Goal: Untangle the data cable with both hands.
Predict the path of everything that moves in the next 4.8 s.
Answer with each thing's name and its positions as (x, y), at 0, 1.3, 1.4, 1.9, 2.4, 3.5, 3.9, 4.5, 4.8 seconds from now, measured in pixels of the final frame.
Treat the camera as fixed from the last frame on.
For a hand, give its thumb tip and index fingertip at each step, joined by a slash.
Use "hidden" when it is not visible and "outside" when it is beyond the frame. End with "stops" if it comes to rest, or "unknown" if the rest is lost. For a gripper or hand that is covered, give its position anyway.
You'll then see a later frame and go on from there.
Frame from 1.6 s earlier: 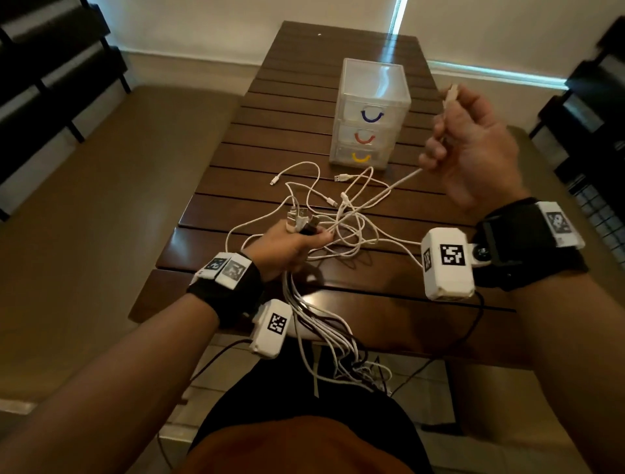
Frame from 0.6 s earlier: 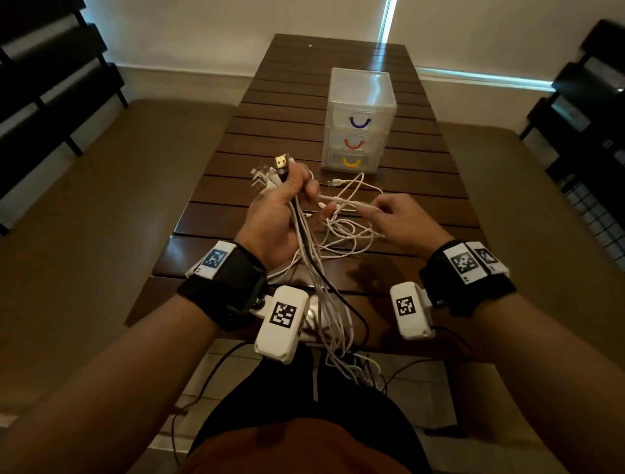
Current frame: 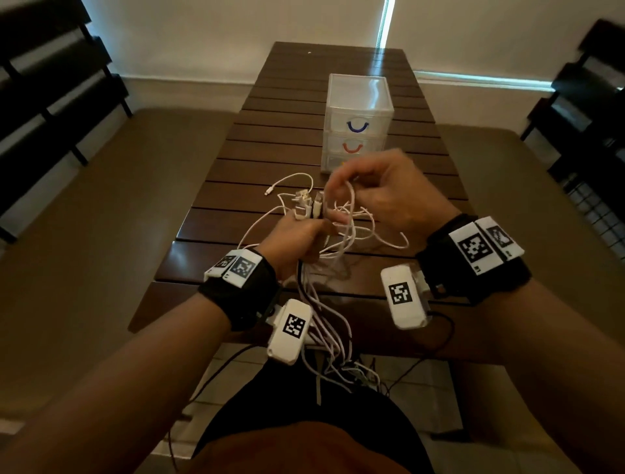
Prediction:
bundle of data cables: (307, 279) (313, 279) (310, 278) (311, 272) (301, 270) (320, 272) (420, 281) (461, 305) (504, 302)
white data cable: (350, 215) (349, 270) (354, 274) (380, 259) (414, 191) (415, 274) (537, 260) (517, 354) hidden
left hand: (329, 233)/(337, 226) (351, 213)/(356, 218) (347, 209)/(351, 217) (349, 204)/(357, 217) (342, 206)/(346, 217) (371, 225)/(378, 230) (487, 201)/(491, 243) (537, 253)/(540, 269) (566, 220)/(581, 253)
right hand: (334, 191)/(325, 188) (360, 207)/(345, 201) (353, 202)/(349, 208) (365, 202)/(352, 181) (463, 97)/(443, 109) (447, 223)/(441, 230) (426, 343)/(410, 305) (514, 347)/(520, 348) (483, 360)/(463, 305)

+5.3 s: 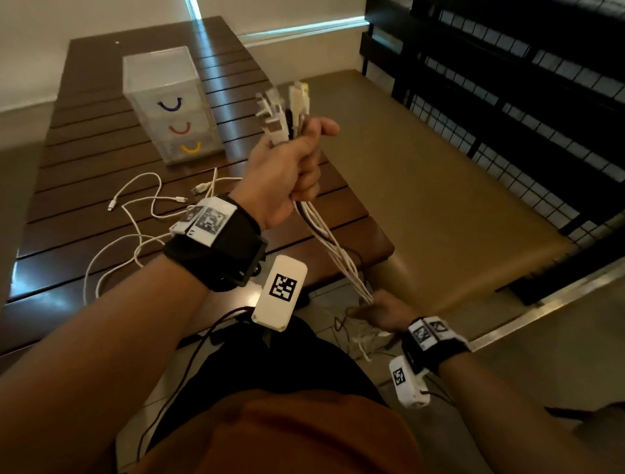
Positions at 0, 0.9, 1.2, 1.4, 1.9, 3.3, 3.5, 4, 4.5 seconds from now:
bundle of data cables: (312, 217) (301, 278) (264, 279) (235, 275) (166, 289) (156, 313) (155, 313) (145, 304) (138, 289)
white data cable: (217, 182) (217, 182) (217, 182) (217, 182) (217, 182) (217, 182) (71, 243) outside outside
left hand: (315, 125)/(335, 139) (311, 234)/(319, 233) (272, 216)/(267, 220) (243, 205)/(236, 211) (149, 227)/(136, 235) (98, 253)/(113, 258) (101, 253)/(112, 257) (109, 231)/(115, 230) (62, 208)/(87, 239)
right hand: (343, 311)/(370, 316) (282, 166)/(274, 191) (218, 183)/(233, 206) (172, 177)/(169, 168) (69, 183)/(76, 180) (201, 200)/(204, 194) (189, 183)/(190, 185) (115, 229)/(93, 216) (155, 254)/(168, 240)

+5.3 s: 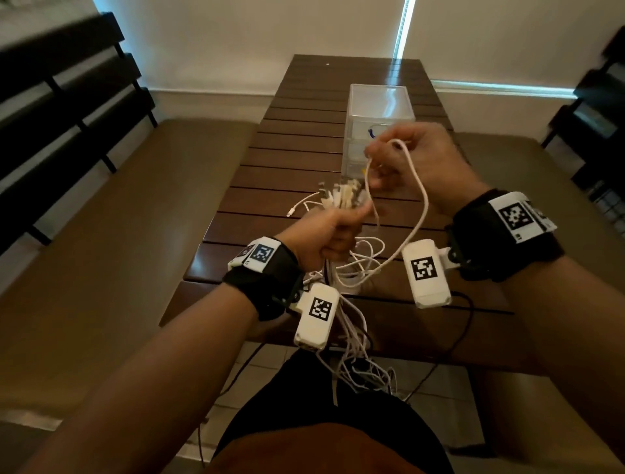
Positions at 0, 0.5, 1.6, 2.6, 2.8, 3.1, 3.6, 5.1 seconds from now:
bundle of data cables: (330, 279) (316, 274) (342, 275) (324, 272) (326, 281) (392, 285) (554, 339) (511, 334)
white data cable: (422, 200) (404, 208) (433, 212) (371, 262) (383, 261) (489, 283) outside hidden
left hand: (370, 209)/(377, 218) (351, 203)/(346, 213) (388, 205)/(383, 210) (372, 218)/(369, 221) (386, 218)/(380, 224) (486, 222)/(473, 244) outside (603, 239)/(602, 289)
right hand: (368, 146)/(367, 155) (467, 183)/(429, 164) (459, 131)/(443, 142) (382, 203)/(370, 192) (405, 202)/(402, 208) (588, 221)/(566, 251) outside (481, 405)/(519, 433)

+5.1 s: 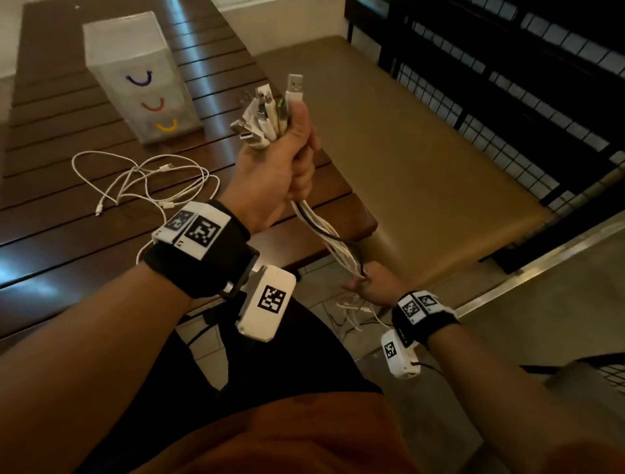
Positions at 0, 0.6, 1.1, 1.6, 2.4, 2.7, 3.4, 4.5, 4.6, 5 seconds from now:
bundle of data cables: (312, 220) (279, 225) (275, 218) (187, 264) (142, 311) (150, 314) (139, 317) (163, 303) (163, 304) (166, 288)
white data cable: (166, 207) (166, 207) (166, 207) (153, 227) (140, 247) (110, 259) (118, 250) (168, 231) (171, 234) (186, 248)
left hand: (303, 111)/(315, 154) (276, 111)/(286, 153) (299, 143)/(311, 161) (193, 195)/(209, 198) (81, 254)/(107, 252) (122, 251)/(134, 260) (133, 261)/(125, 252) (115, 244)/(136, 237) (118, 243)/(138, 238) (148, 224)/(152, 221)
right hand: (338, 282)/(364, 286) (397, 306)/(403, 299) (263, 239)/(259, 222) (141, 146)/(138, 146) (177, 285)/(174, 271) (141, 276)/(138, 269) (112, 238)/(105, 246) (177, 215)/(167, 225) (185, 219)/(175, 229) (131, 204)/(130, 207)

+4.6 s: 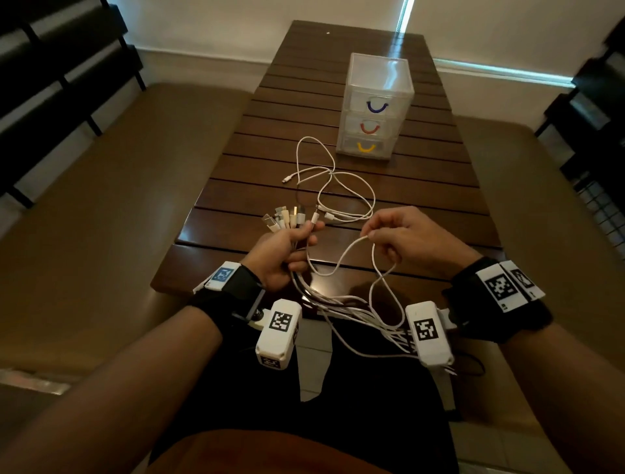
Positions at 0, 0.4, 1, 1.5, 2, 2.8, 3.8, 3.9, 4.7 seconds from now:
bundle of data cables: (308, 291) (331, 284) (334, 259) (355, 284) (361, 287) (367, 290) (409, 315) (411, 321) (406, 329)
white data cable: (356, 242) (376, 264) (408, 251) (434, 242) (474, 227) (424, 277) (540, 295) (586, 332) (472, 318)
left hand: (305, 224)/(321, 228) (349, 226)/(353, 225) (348, 184)/(348, 210) (394, 238)/(405, 234) (397, 223)/(396, 240) (402, 227)/(402, 241) (473, 266)/(471, 278) (476, 271)/(471, 284) (453, 307)/(447, 301)
right hand: (371, 235)/(362, 240) (353, 206)/(348, 207) (405, 272)/(410, 279) (430, 210)/(423, 223) (507, 213)/(490, 194) (409, 233)/(401, 232) (570, 302)/(548, 311) (605, 331)/(581, 338) (464, 326)/(476, 328)

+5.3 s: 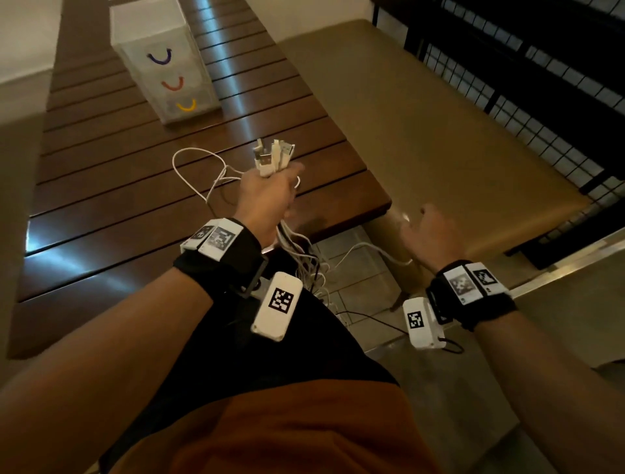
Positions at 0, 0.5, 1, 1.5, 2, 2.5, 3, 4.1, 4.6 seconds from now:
bundle of data cables: (289, 237) (329, 185) (322, 187) (319, 193) (318, 199) (316, 194) (326, 197) (324, 226) (292, 239)
white data cable: (366, 246) (363, 229) (359, 206) (363, 221) (393, 221) (384, 223) (367, 211) hidden hidden
left hand: (294, 167)/(296, 168) (328, 89)/(346, 123) (323, 79)/(339, 110) (325, 86)/(339, 120) (329, 101)/(338, 131) (326, 89)/(336, 122) (337, 95)/(343, 124) (356, 155)/(376, 161) (314, 186)/(323, 184)
right hand: (401, 220)/(412, 216) (331, 240)/(349, 242) (378, 238)/(374, 236) (386, 247)/(377, 241) (435, 244)/(419, 243) (420, 243)/(417, 234) (406, 232)/(395, 230) (377, 231)/(367, 221) (243, 121)/(242, 169)

